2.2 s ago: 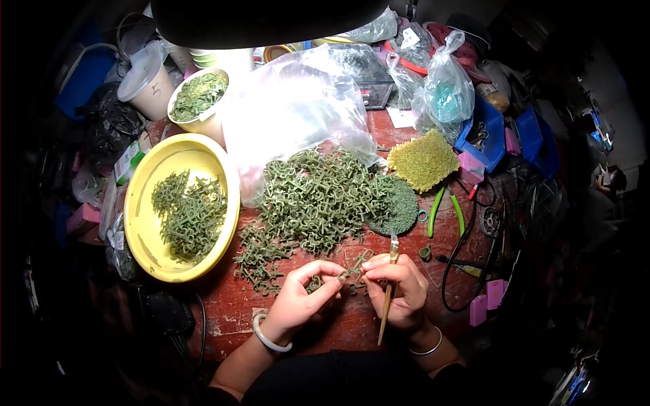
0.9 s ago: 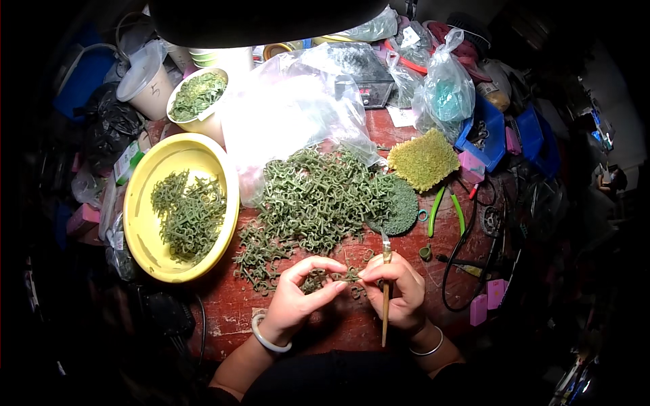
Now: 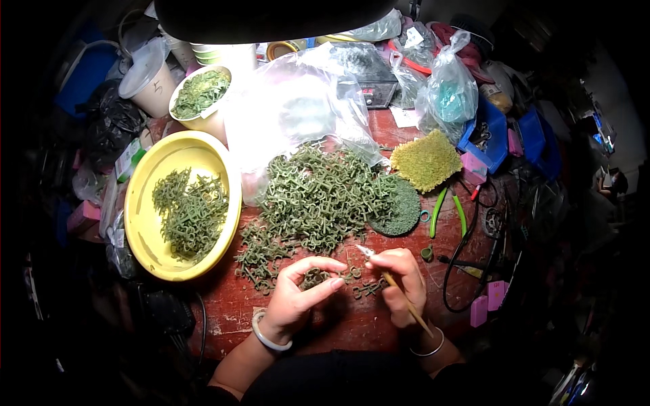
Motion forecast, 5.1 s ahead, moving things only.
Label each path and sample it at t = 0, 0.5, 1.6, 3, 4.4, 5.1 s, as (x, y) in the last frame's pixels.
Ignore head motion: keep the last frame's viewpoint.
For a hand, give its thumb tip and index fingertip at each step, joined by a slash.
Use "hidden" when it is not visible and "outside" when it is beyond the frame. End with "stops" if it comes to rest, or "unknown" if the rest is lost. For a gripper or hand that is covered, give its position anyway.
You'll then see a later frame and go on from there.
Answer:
wooden-handled craft knife: (395, 286) (402, 295) (400, 311) (388, 289) (400, 308) (398, 311)
right hand: (375, 286)/(376, 263) (368, 285)/(368, 273) (367, 291)/(365, 283) (360, 281)/(365, 275) (364, 294)/(365, 283) (361, 299)/(366, 289)

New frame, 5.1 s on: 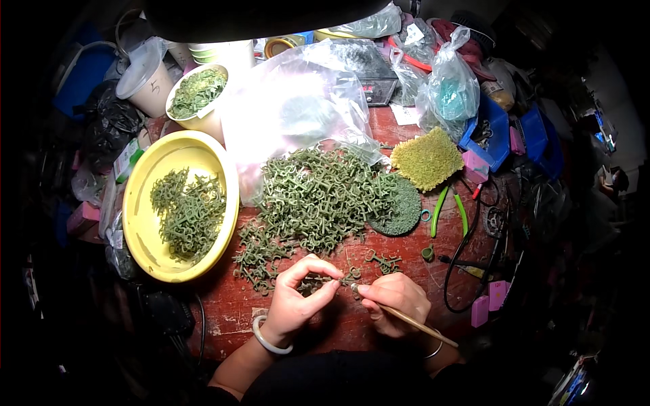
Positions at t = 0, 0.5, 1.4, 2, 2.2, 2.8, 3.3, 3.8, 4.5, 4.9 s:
wooden-handled craft knife: (398, 313) (400, 311) (408, 308) (409, 306) (415, 295) (391, 292) (385, 297) (415, 301) (413, 301) (409, 305)
right hand: (361, 300)/(365, 290) (363, 298)/(368, 285) (370, 300)/(374, 290) (368, 302)/(370, 292) (373, 292)/(375, 282) (365, 285)/(373, 272) (363, 289)/(371, 276) (384, 296)/(378, 281) (383, 296)/(377, 286) (380, 307)/(373, 292)

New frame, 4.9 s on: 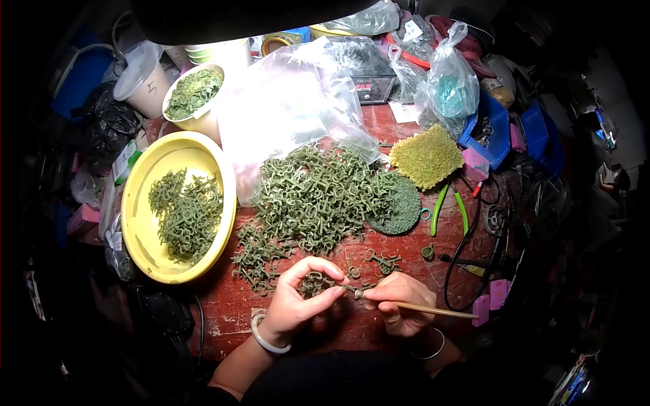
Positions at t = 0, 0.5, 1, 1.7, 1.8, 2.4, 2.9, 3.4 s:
wooden-handled craft knife: (408, 306) (408, 302) (399, 302) (407, 301) (407, 301) (407, 299) (406, 309) (399, 316)
right hand: (379, 307)/(372, 293) (374, 303)/(371, 291) (373, 302)/(362, 292) (374, 299)/(371, 289) (374, 299)/(370, 289) (375, 299)/(369, 290) (372, 307)/(368, 294) (366, 315)/(362, 299)

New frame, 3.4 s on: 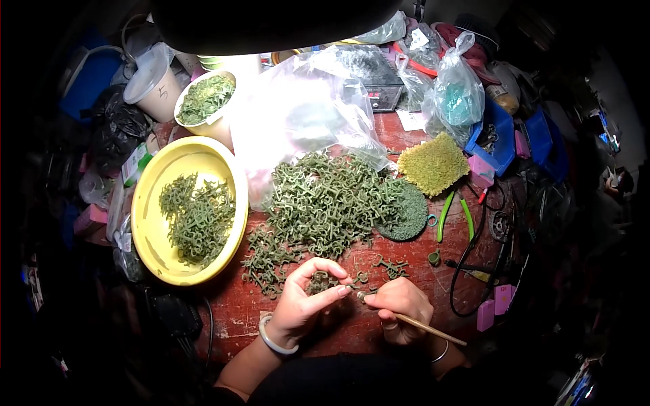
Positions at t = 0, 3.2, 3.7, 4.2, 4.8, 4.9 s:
wooden-handled craft knife: (406, 319) (415, 305) (415, 302) (417, 299) (384, 299) (383, 299)
right hand: (374, 318)/(370, 302) (384, 299)/(379, 292) (386, 296)/(380, 291) (387, 295)/(381, 290) (364, 288)/(370, 278) (362, 289)/(367, 280)

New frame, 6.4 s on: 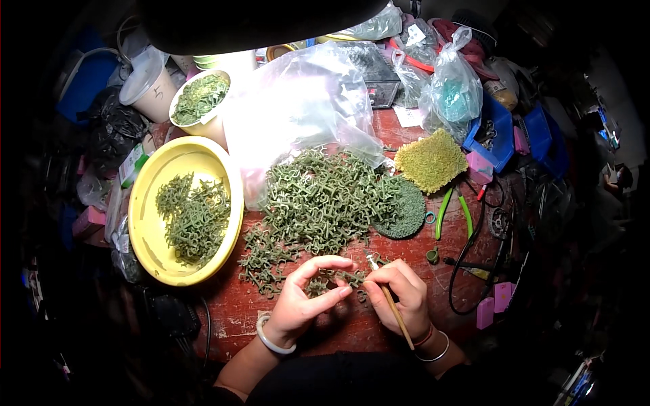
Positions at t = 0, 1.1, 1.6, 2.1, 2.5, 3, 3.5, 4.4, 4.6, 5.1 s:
wooden-handled craft knife: (388, 295) (414, 289) (433, 267) (377, 276) (394, 287) (383, 302) (406, 292) (406, 298) (407, 301) (409, 308)
handful of green molded ring pieces: (321, 282) (318, 284) (195, 214) hidden hidden hidden hidden hidden hidden hidden
small green molded ring sprig: hidden hidden hidden (360, 239) (358, 266) (347, 272) stops
left hand: (347, 290)/(348, 261) (343, 284)/(343, 273) (204, 218)/(198, 204) (333, 273)/(329, 274) (347, 280)/(345, 257) (339, 281)/(341, 257) stops
right hand: (367, 284)/(371, 279) (387, 289)/(374, 279) (414, 258)/(397, 253) (369, 260)/(367, 244) (374, 274)/(373, 260) (365, 303)/(361, 277) (372, 285)/(373, 270) (371, 289)/(374, 276) (373, 291)/(376, 279) (372, 296)/(371, 286)

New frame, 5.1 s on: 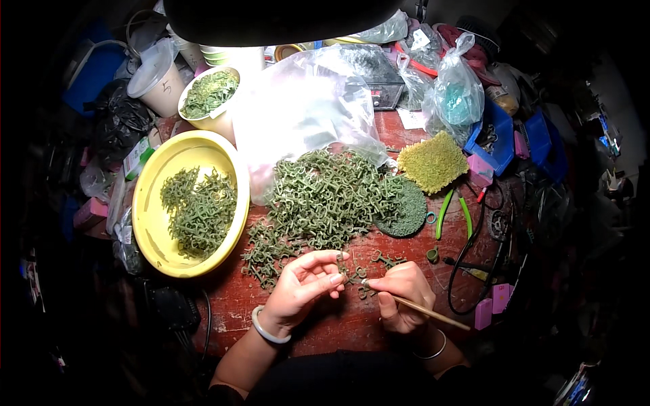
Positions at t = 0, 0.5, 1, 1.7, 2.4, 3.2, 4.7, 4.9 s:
wooden-handled craft knife: (409, 303) (399, 307) (415, 300) (405, 305) (379, 296) (415, 305) (406, 321) (406, 322)
small green molded ring sprig: (345, 270) (344, 270) (343, 269) (339, 268) (350, 279) (343, 286) hidden (342, 284)
right hand: (373, 292)/(373, 282) (371, 292)/(372, 280) (381, 287)/(386, 273) (374, 292)/(375, 279) (358, 284)/(363, 271) (390, 302)/(376, 292) (374, 313)/(369, 296) (374, 314)/(370, 296)

